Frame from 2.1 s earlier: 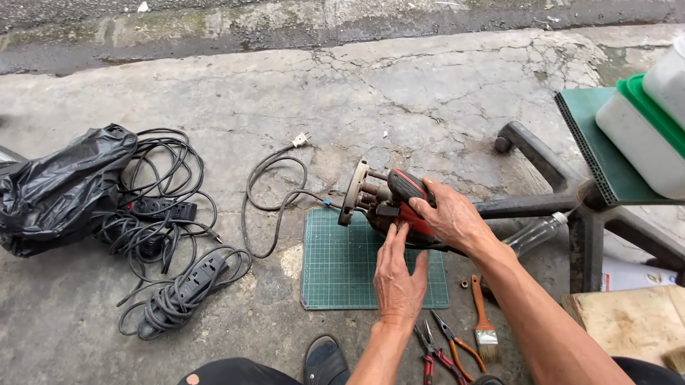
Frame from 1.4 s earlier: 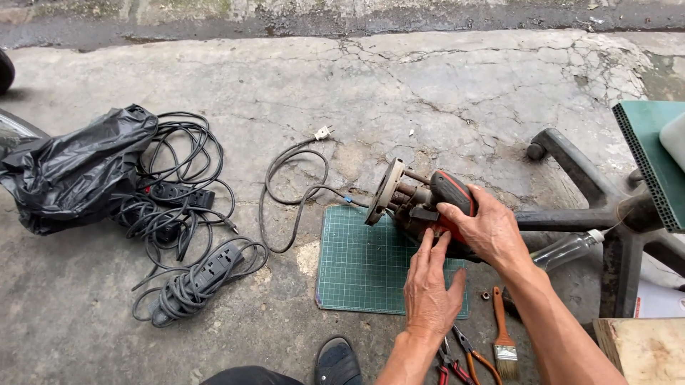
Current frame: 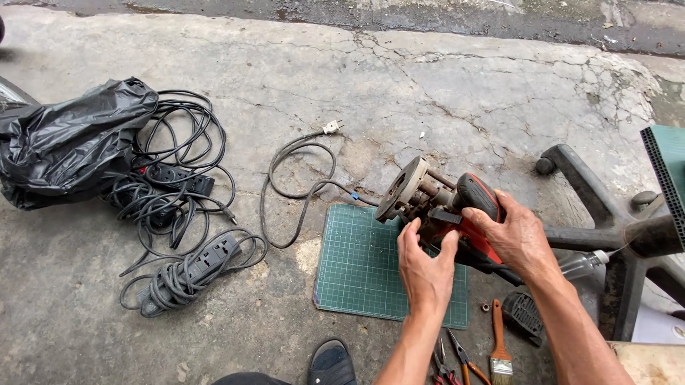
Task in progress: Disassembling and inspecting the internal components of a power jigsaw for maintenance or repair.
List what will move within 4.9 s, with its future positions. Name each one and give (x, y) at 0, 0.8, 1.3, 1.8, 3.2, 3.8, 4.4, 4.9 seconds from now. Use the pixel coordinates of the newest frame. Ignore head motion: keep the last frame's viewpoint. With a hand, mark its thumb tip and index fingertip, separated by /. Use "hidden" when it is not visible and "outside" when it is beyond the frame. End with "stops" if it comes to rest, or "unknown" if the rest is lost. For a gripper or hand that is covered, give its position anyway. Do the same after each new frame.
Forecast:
red power router: (447, 212) (446, 216) (443, 218) (440, 223) (442, 234) (409, 286) (394, 282) (396, 286)
left hand: (454, 235)/(419, 222) (435, 214)/(428, 219) (412, 207)/(416, 221) (404, 208)/(410, 215) (415, 249)/(421, 242) (367, 294)/(378, 300) (326, 299)/(337, 305) (332, 293)/(337, 305)
right hand: (469, 216)/(484, 200) (456, 222)/(481, 203) (451, 221)/(477, 202) (440, 224)/(471, 208) (454, 239)/(464, 215) (359, 341)/(373, 313) (443, 262)/(445, 250) (409, 231)/(412, 237)

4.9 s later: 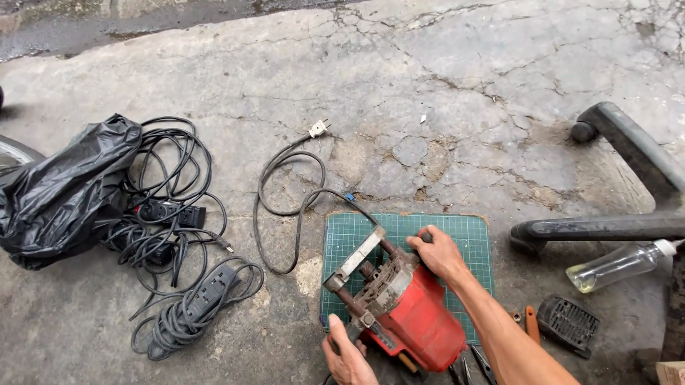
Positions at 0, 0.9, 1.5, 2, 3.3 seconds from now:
red power router: (402, 305) (380, 279) (385, 272) (397, 292) (394, 275)
left hand: (330, 322)/(343, 330) (394, 194)/(376, 216) (322, 293)/(339, 289) (421, 291)/(417, 271) (435, 289)/(428, 256)
right hand: (411, 240)/(417, 245) (424, 330)/(426, 327) (441, 350)/(437, 340) outside outside

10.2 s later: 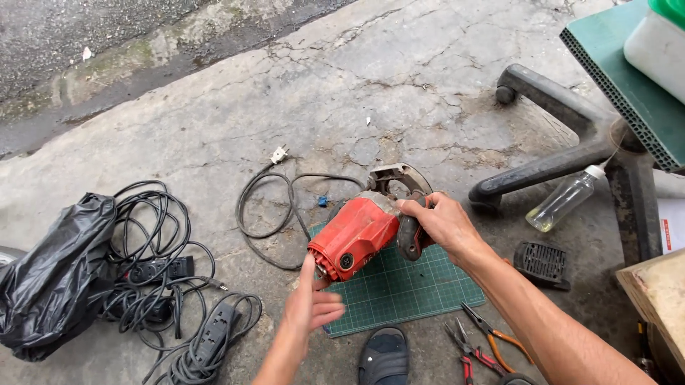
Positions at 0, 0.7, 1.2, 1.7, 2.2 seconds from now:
red power router: (366, 225) (377, 232) (400, 241) (403, 249) (407, 232)
left hand: (306, 259)/(328, 287) (369, 289)/(323, 242) (379, 292)/(343, 228) (382, 297)/(358, 235) (389, 271)/(355, 213)
right hand: (402, 204)/(418, 216) (410, 199)/(425, 208) (450, 207)/(450, 224) (602, 304)/(583, 294) outside

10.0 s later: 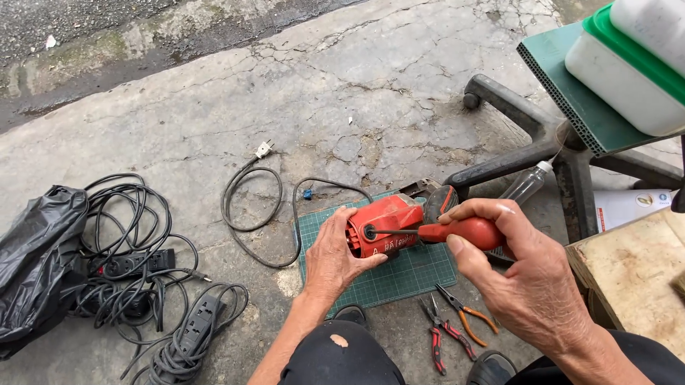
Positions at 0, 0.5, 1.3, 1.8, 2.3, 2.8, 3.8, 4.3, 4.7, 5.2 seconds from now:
red power router: (392, 222) (392, 222) (392, 220) (385, 226) (386, 221) (385, 212) (383, 209) (381, 205) (384, 205) (389, 206)
large red-handled screwdriver: (433, 232) (445, 194) (435, 193) (432, 158) (452, 164) (456, 164) (436, 144) (461, 138) (417, 147) (418, 138)
left hand: (382, 262)/(354, 209) (381, 261)/(355, 207) (382, 253)/(356, 200) (377, 225)/(364, 200) (385, 225)/(367, 204) (383, 227)/(364, 200) (377, 205)/(366, 196) (373, 195)/(370, 191) (368, 198)/(367, 189) (375, 204)/(362, 192)
right hand: (457, 251)/(454, 218) (461, 167)/(484, 184) (457, 182)/(422, 171) (407, 183)/(412, 194) (410, 188)/(417, 198) (399, 182)/(416, 197) (404, 177)/(401, 176) (393, 161)/(406, 155) (421, 103)/(448, 137) (417, 101)/(437, 113)

